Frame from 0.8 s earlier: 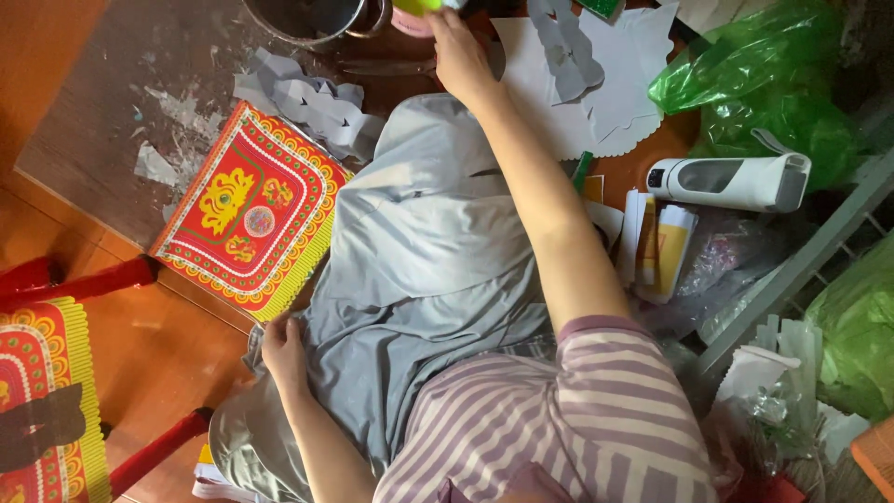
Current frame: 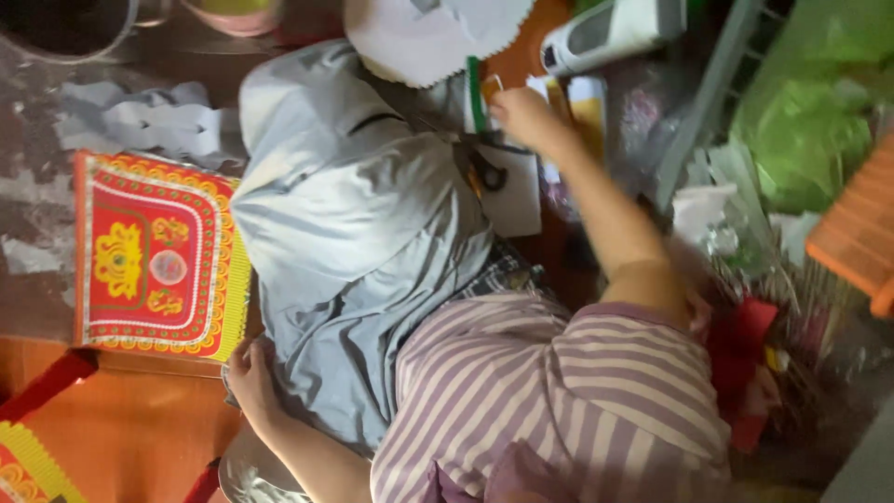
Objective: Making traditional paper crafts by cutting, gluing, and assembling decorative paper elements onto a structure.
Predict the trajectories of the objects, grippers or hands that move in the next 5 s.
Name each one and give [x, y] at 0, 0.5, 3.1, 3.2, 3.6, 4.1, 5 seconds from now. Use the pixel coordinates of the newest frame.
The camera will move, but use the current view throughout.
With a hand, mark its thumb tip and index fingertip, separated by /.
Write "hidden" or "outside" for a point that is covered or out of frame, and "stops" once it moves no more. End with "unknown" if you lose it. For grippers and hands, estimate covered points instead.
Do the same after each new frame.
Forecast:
right hand: [492, 111]/[503, 116] [553, 102]/[589, 92] unknown

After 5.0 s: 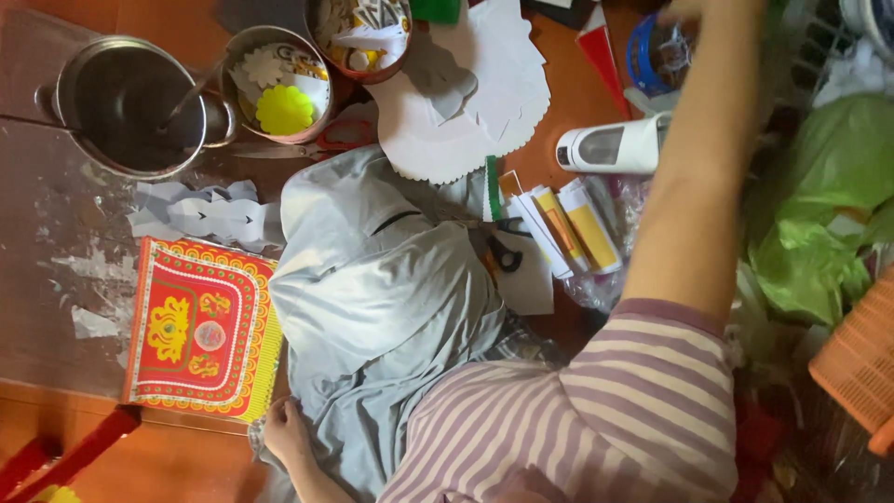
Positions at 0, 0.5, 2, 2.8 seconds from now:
dark green plastic bag: [653, 32] outside stops
blue bowl of paper decorations: [661, 54] [705, 64] [494, 15] outside
left hand: [287, 398]/[287, 394] [285, 402]/[285, 397] [293, 391]/[292, 387] [304, 388]/[302, 385]
right hand: [661, 59]/[691, 17] [639, 68]/[665, 42] [479, 8]/[500, 9] [501, 9]/outside

